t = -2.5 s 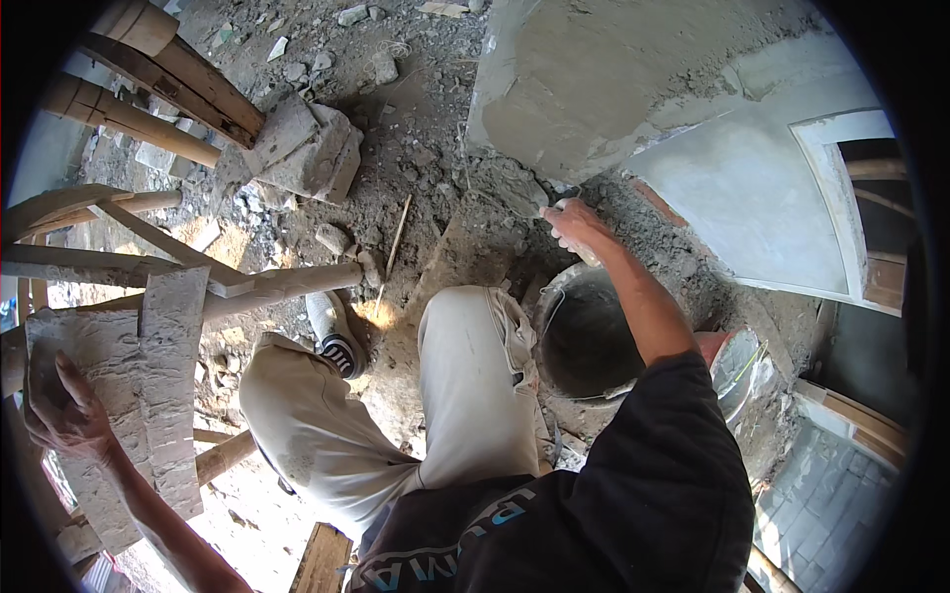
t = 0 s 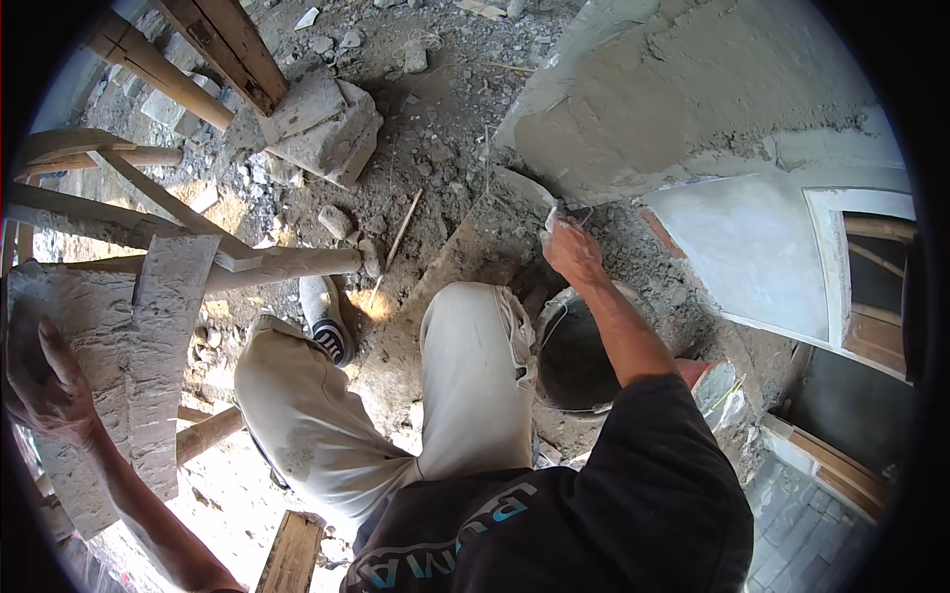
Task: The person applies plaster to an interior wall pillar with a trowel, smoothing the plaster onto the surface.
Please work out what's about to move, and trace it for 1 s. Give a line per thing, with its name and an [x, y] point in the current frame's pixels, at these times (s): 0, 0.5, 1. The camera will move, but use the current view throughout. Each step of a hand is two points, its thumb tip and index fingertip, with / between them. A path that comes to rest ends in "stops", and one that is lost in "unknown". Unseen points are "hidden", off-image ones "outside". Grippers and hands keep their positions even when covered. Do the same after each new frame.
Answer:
metal plastering trowel: [531, 196] [545, 178] [560, 186]
right hand: [547, 234]/[556, 223] [557, 218]/[567, 208] [577, 234]/[589, 222]

